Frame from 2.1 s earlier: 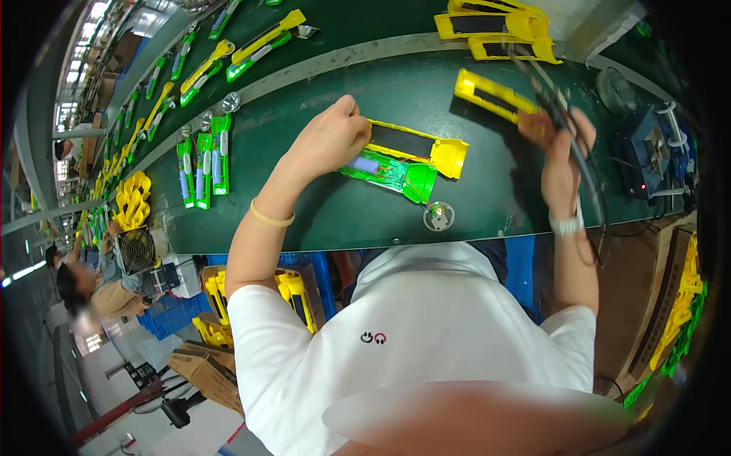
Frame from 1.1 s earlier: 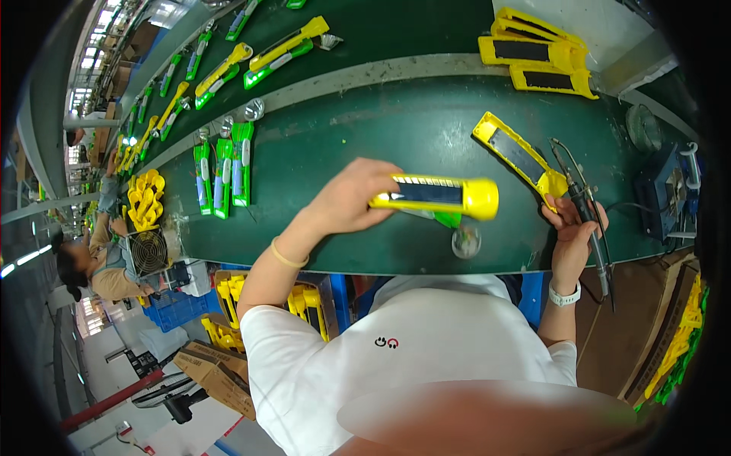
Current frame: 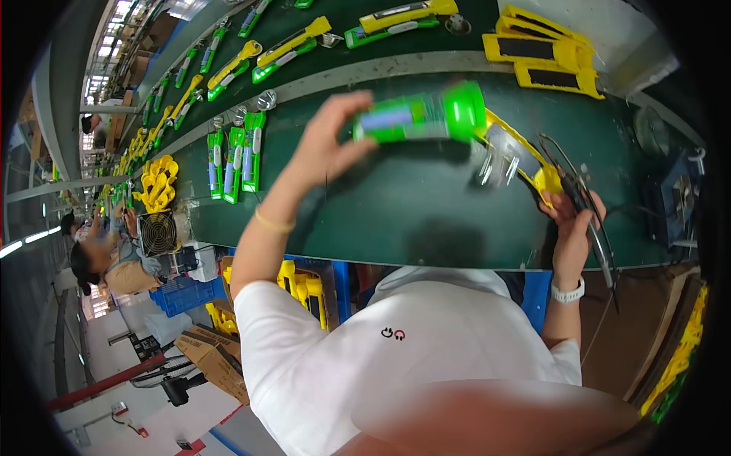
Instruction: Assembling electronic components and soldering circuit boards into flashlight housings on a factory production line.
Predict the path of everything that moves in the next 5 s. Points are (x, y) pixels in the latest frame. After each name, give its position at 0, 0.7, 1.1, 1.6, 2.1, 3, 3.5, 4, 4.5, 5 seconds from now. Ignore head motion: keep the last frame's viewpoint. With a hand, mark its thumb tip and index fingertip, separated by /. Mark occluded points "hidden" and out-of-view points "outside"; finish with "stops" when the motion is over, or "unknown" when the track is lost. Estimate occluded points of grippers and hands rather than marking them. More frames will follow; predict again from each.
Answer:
soldering iron with solder feeder: (583, 207) (559, 244) (538, 250) (542, 251) (544, 249) (546, 249) (551, 251) (543, 255) (552, 259) (589, 252)
yellow flashlight shell with solar panel: (520, 156) (464, 165) stops
green flashlight housing with circuit board: (418, 117) (446, 202) (447, 202) (448, 201) (448, 200) (447, 201) (441, 196) (446, 198) (449, 199) (458, 205)
left hand: (374, 139)/(370, 99) (438, 212)/(443, 206) (431, 205)/(435, 199) (432, 204)/(436, 198) (435, 203)/(437, 198) (434, 205)/(437, 198) (414, 216)/(417, 204) (420, 208)/(440, 206) (420, 207)/(441, 206) (464, 199)/(468, 193)
right hand: (587, 211)/(581, 188) (548, 233)/(556, 222) (514, 239)/(529, 232) (519, 241)/(533, 230) (518, 239)/(534, 227) (526, 238)/(541, 228) (534, 241)/(546, 229) (520, 243)/(533, 236) (534, 249)/(547, 239) (590, 243)/(589, 231)

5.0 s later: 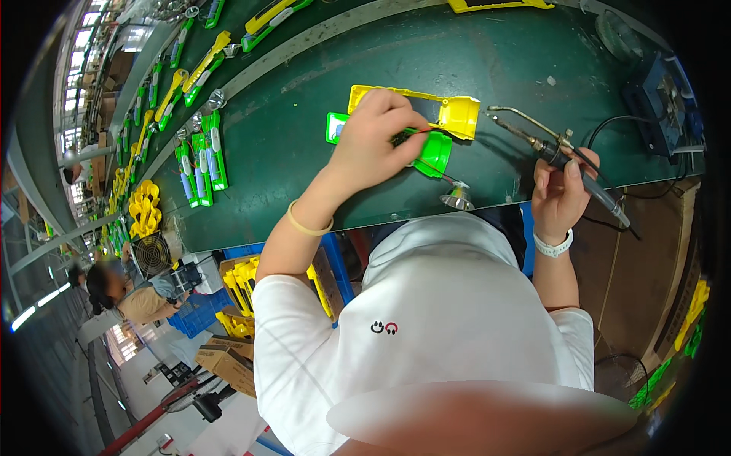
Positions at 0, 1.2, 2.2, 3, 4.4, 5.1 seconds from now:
soldering iron with solder feeder: (574, 171) (534, 118) (542, 165) (545, 134) (555, 160) (547, 139)
yellow flashlight shell with solar panel: (418, 108) (416, 110) (429, 116) (441, 121) stops
green flashlight housing with circuit board: (409, 146) (412, 151) (417, 158) stops
left hand: (418, 140)/(419, 132) (427, 139)/(419, 133) (428, 129)/(428, 125) (444, 135)/(442, 128) stops
right hand: (573, 160)/(569, 148) (518, 109)/(522, 100) (505, 160)/(522, 147) (519, 123)/(529, 110) (532, 148)/(547, 134) (522, 127)/(533, 114)

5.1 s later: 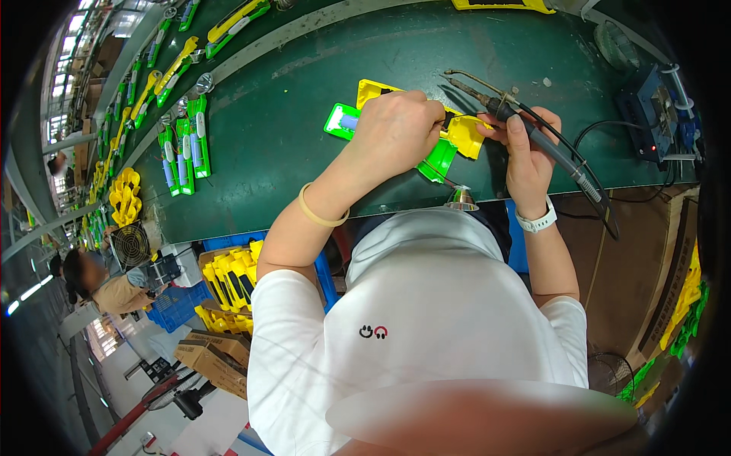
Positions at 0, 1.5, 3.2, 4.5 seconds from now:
soldering iron with solder feeder: (537, 135) (497, 128) outside (529, 95)
yellow flashlight shell with solar panel: (432, 114) (405, 104) hidden outside
green flashlight housing with circuit board: (420, 155) (420, 155) (420, 155) outside
yellow flashlight shell with solar panel: (501, 3) (501, 3) (424, 22) (443, 67)
left hand: (436, 125)/(433, 119) (370, 107)/(373, 100) unknown
right hand: (513, 122)/(524, 110) (457, 124)/(478, 112) outside (526, 99)/(526, 87)

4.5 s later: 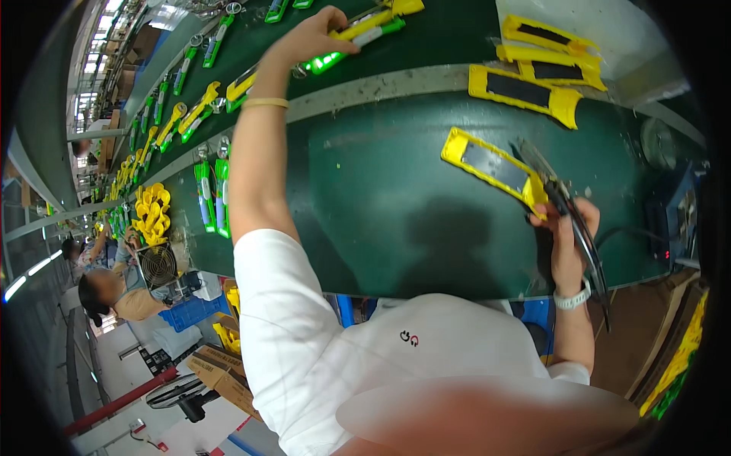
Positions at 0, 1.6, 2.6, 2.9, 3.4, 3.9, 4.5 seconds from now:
soldering iron with solder feeder: (568, 212) (592, 309) (560, 243) (580, 244) (586, 284) (577, 286) (587, 287)
yellow flashlight shell with solar panel: (375, 21) (390, 60) stops
green flashlight housing with circuit board: (354, 43) (384, 79) stops
green flashlight housing with circuit board: hidden (483, 241) (492, 239) (495, 240) (494, 233) stops
left hand: (349, 42)/(338, 26) (465, 248)/(480, 240) (471, 244)/(476, 233) (477, 250)/(485, 248) (478, 242)/(479, 236) stops
right hand: (564, 220)/(567, 200) (588, 305)/(595, 284) (548, 240)/(554, 210) (564, 236)/(574, 212) (569, 273)/(581, 264) (552, 273)/(568, 265) (570, 278)/(582, 264)

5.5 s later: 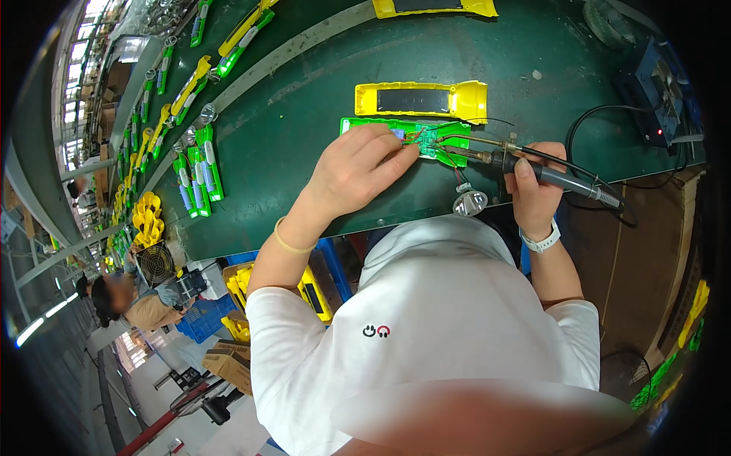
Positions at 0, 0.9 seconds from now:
right hand: (515, 163)/(529, 153) (530, 161)/(540, 149)

